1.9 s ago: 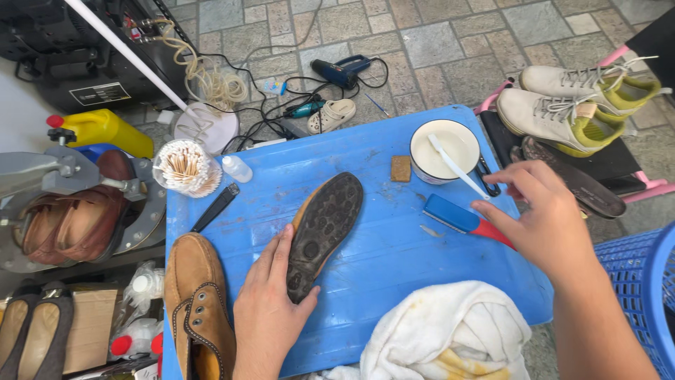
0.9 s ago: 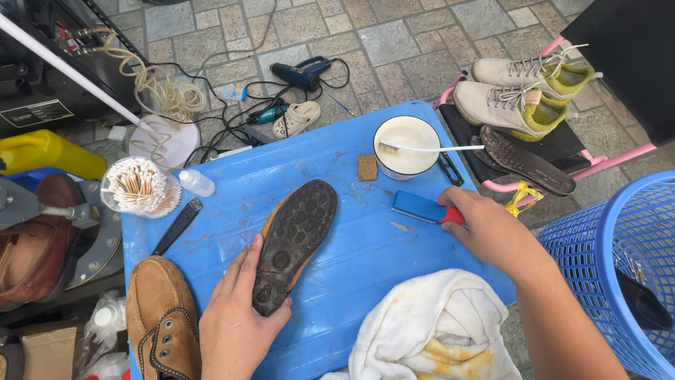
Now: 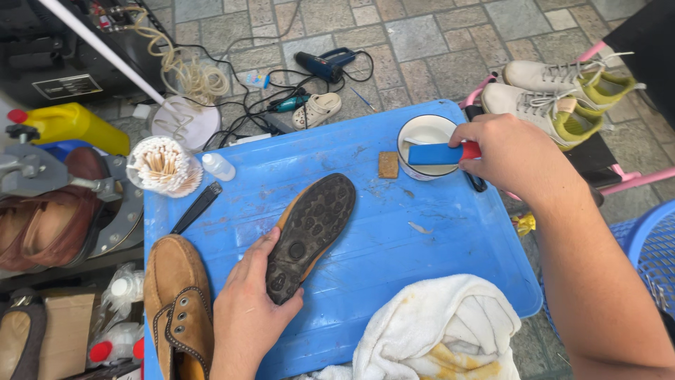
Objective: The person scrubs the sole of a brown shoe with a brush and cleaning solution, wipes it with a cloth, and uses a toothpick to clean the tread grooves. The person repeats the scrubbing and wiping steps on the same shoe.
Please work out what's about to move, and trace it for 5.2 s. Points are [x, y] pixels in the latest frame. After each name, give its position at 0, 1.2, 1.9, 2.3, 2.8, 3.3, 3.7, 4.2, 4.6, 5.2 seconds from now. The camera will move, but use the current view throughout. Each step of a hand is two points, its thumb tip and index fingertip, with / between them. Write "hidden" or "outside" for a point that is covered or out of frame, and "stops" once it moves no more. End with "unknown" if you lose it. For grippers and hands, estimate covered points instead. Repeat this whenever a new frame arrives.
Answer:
brown shoe with dark sole: [310, 233] [307, 227] [307, 226] [305, 225] [303, 224] stops
blue scrub brush with red handle: [457, 153] [460, 166] [397, 202] [337, 238] [342, 205] [339, 208] [339, 201] [317, 240] [367, 190] [350, 218]
left hand: [298, 292]/[273, 224] [303, 273]/[262, 224] [301, 274]/[259, 223] [300, 273]/[259, 222] [301, 271]/[257, 221] stops
right hand: [467, 167]/[454, 145] [450, 181]/[458, 150] [395, 223]/[397, 187] [340, 242]/[345, 213] [339, 220]/[348, 195] [333, 219]/[342, 194] [337, 215]/[346, 191] [321, 251]/[326, 218] [364, 198]/[374, 179] [350, 229]/[359, 205]

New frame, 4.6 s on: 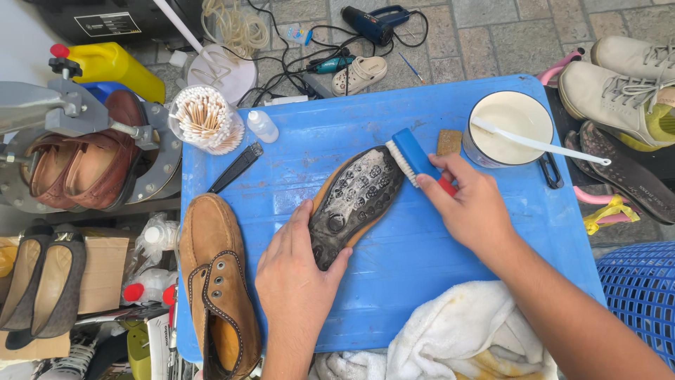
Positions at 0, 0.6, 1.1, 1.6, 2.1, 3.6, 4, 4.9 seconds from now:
blue scrub brush with red handle: [430, 173] [409, 204] [399, 229] [422, 206] [431, 174] [378, 219] [403, 178] [412, 173]
right hand: [421, 182]/[433, 161] [403, 214]/[414, 189] [391, 239]/[401, 210] [407, 223]/[418, 194] [421, 183]/[433, 163] [374, 229]/[379, 195] [386, 205]/[394, 175] [406, 190]/[410, 156]

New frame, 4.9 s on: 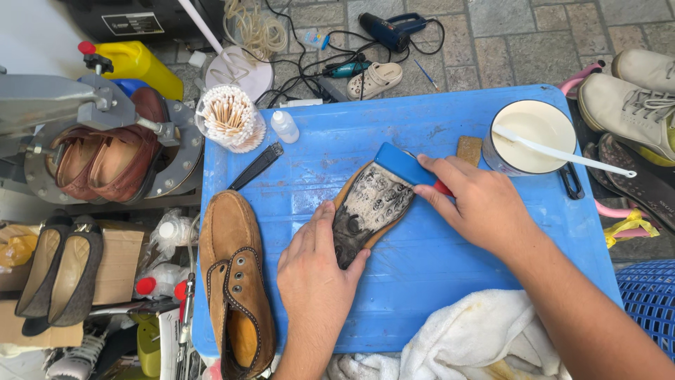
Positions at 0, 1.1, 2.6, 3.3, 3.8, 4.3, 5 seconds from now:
blue scrub brush with red handle: [426, 177] [419, 207] [418, 206] [431, 191] [442, 172] [455, 169] [417, 182]
right hand: [419, 194]/[425, 160] [404, 219]/[416, 189] [416, 223]/[419, 194] [425, 201]/[431, 180] [440, 177]/[442, 162] [449, 177]/[453, 159] [413, 200]/[414, 178]

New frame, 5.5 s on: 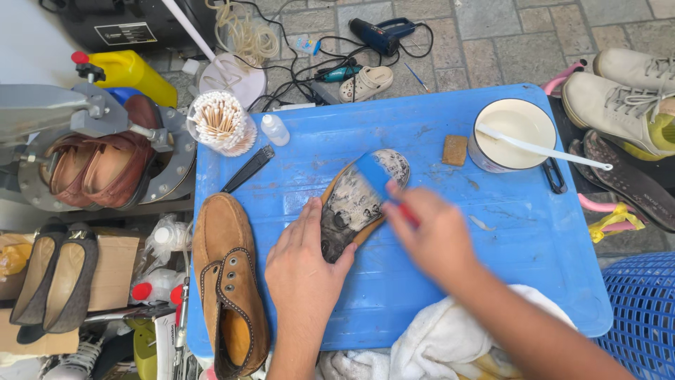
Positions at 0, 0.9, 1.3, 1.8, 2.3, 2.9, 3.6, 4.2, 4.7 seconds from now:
blue scrub brush with red handle: [390, 196] [411, 179] [380, 195] [383, 200] [391, 190] [406, 193] [403, 207] [424, 176] [387, 198]
left hand: [352, 248]/[313, 198] [353, 249]/[315, 200] [353, 249]/[314, 220] [354, 251]/[315, 220] [351, 244]/[312, 207] [351, 245]/[313, 207] [351, 244]/[315, 209] stops
right hand: [389, 209]/[395, 187] [402, 193]/[407, 174] [381, 207]/[384, 184] [385, 217]/[384, 195] [387, 204]/[393, 184] [400, 209]/[404, 188] [400, 219]/[404, 199] [413, 186]/[420, 168] [389, 206]/[394, 185]

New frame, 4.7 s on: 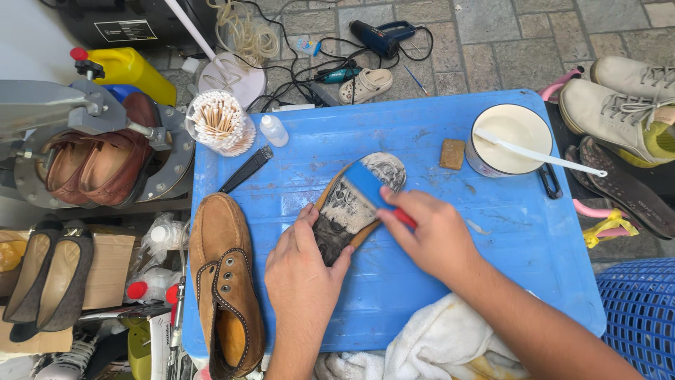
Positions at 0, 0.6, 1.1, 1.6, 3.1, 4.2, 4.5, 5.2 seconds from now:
brown shoe with dark sole: [354, 206] [357, 206] [355, 206] [356, 204] [358, 204] [372, 231] stops
blue scrub brush with red handle: [385, 203] [381, 211] [402, 185] [382, 196] [413, 179] [391, 248] [384, 253] [390, 244]
left hand: [349, 251]/[313, 217] [351, 252]/[314, 214] [350, 251]/[314, 214] [351, 249]/[315, 216] [352, 249]/[313, 207] [358, 273]/[326, 220] stops
right hand: [387, 211]/[392, 190] [384, 221]/[387, 199] [394, 201]/[398, 182] [381, 213]/[383, 188] [406, 188]/[411, 170] [393, 259]/[394, 236] [390, 260]/[393, 238] [393, 254]/[397, 232]

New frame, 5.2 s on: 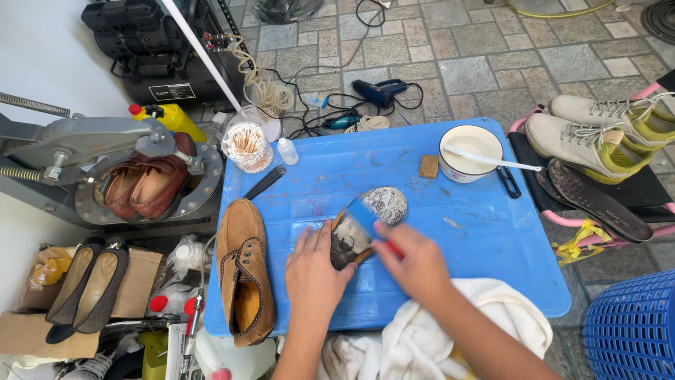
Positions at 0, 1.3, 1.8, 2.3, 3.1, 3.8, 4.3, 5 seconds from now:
blue scrub brush with red handle: [379, 233] [409, 210] [375, 236] [405, 209] [397, 217] [400, 214] [409, 205] [404, 214]
right hand: [381, 241]/[384, 223] [397, 217]/[402, 200] [379, 240]/[382, 223] [396, 222]/[401, 206] [392, 226]/[397, 211] [395, 223]/[401, 210] [415, 209]/[412, 206] [397, 221]/[403, 206]

